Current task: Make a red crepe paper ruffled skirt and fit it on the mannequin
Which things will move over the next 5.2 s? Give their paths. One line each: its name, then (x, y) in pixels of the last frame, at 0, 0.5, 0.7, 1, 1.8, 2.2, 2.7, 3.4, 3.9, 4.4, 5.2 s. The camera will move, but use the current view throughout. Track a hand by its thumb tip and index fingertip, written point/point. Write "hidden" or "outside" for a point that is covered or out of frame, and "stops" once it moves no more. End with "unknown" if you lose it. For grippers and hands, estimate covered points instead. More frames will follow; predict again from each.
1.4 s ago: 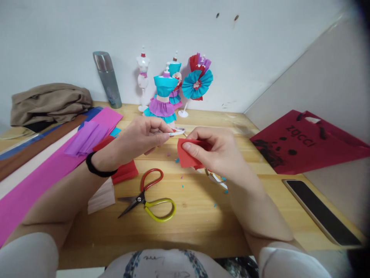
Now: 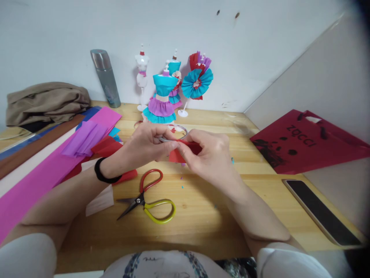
thin white tape roll: (172, 133) (171, 131) (167, 122) (172, 126) (174, 125) (173, 125) (172, 126) stops
left hand: (180, 146)/(176, 149) (173, 141)/(173, 144) (171, 136)/(174, 137) (174, 138)/(175, 137) (175, 139)/(176, 138) (173, 140)/(175, 138) (178, 141)/(177, 141) (181, 141)/(176, 145) (173, 139)/(173, 141) (174, 139)/(176, 142) (178, 140)/(177, 144)

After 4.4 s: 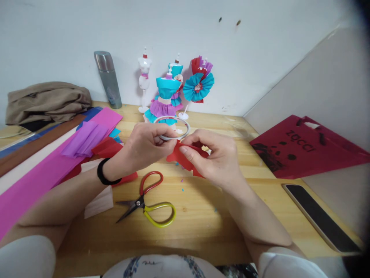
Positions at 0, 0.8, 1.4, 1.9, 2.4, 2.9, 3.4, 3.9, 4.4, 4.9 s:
thin white tape roll: (172, 128) (173, 130) (173, 130) (173, 131) (177, 135) (181, 135) (175, 140) (174, 141) (173, 143) (170, 134)
red crepe paper strip: (185, 157) (189, 157) (190, 160) (190, 162) (192, 164) (190, 157) (186, 158) (183, 159) (183, 160) (186, 158)
left hand: (177, 141)/(178, 145) (181, 143)/(180, 147) (182, 144)/(181, 147) (175, 145)/(172, 156) (184, 147)/(178, 136) (181, 165)/(197, 126) (174, 148)/(177, 157) unknown
right hand: (182, 147)/(184, 154) (183, 143)/(187, 151) (184, 142)/(188, 151) (183, 145)/(181, 146) (182, 146)/(184, 148) (186, 142)/(189, 145) (182, 147)/(180, 147) (179, 146)/(176, 144) (181, 145)/(179, 143) (180, 145)/(187, 148)

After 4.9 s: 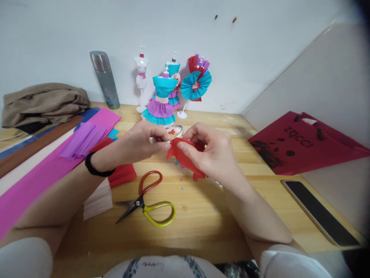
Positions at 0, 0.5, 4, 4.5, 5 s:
left hand: (170, 145)/(167, 152) (170, 142)/(165, 150) (170, 137)/(163, 149) (171, 139)/(165, 152) (172, 141)/(172, 148)
right hand: (178, 143)/(184, 147) (177, 145)/(181, 152) (175, 139)/(185, 143) (175, 139)/(182, 131) (173, 141)/(179, 140)

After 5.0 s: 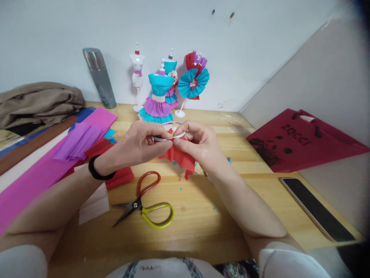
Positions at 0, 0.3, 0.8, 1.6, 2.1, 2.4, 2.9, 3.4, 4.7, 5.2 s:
left hand: (169, 141)/(169, 149) (168, 140)/(162, 151) (166, 135)/(159, 147) (168, 135)/(161, 145) (170, 137)/(163, 147) (170, 137)/(164, 147) stops
right hand: (170, 141)/(177, 140) (167, 142)/(171, 140) (168, 144)/(166, 135) (175, 138)/(182, 143) (175, 144)/(175, 145) (175, 141)/(176, 146) (177, 141)/(179, 146) (178, 140)/(183, 138) (178, 143)/(178, 146) (178, 141)/(183, 145)

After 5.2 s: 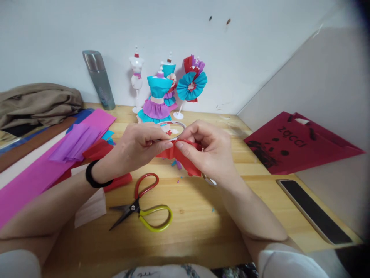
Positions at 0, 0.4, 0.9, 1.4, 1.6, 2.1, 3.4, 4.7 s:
thin white tape roll: (169, 131) (169, 132) (169, 132) (165, 130) (159, 120) (164, 128) (168, 128) (168, 131)
red crepe paper strip: (182, 156) (181, 156) (180, 156) (175, 153) (175, 151) (180, 152) (181, 153) (183, 155)
right hand: (175, 143)/(181, 146) (174, 142)/(179, 137) (171, 142)/(176, 140) (171, 145)/(167, 134) (172, 143)/(170, 128) (173, 140)/(179, 142) (172, 139)/(183, 143) (168, 147)/(176, 141)

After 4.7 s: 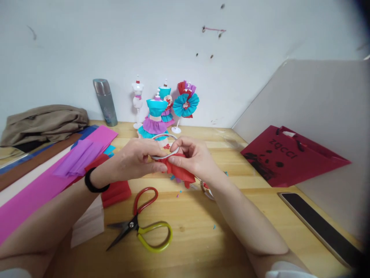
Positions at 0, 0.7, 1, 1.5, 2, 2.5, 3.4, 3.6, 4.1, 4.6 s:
red crepe paper strip: (179, 168) (177, 167) (175, 168) (174, 168) (172, 168) (166, 162) (170, 162) (171, 163) stops
left hand: (169, 164)/(172, 164) (165, 159)/(168, 167) (166, 159)/(161, 170) (164, 158)/(156, 168) (164, 156)/(151, 165) (158, 147)/(144, 157) (162, 150)/(158, 159) (163, 151)/(159, 161) (161, 150)/(157, 159) (161, 150)/(156, 160)
right hand: (165, 160)/(172, 154) (164, 159)/(170, 155) (164, 159)/(170, 155) (165, 159)/(170, 154) (166, 155)/(167, 153) (170, 147)/(166, 146) (168, 154)/(174, 155) (168, 155)/(173, 157) stops

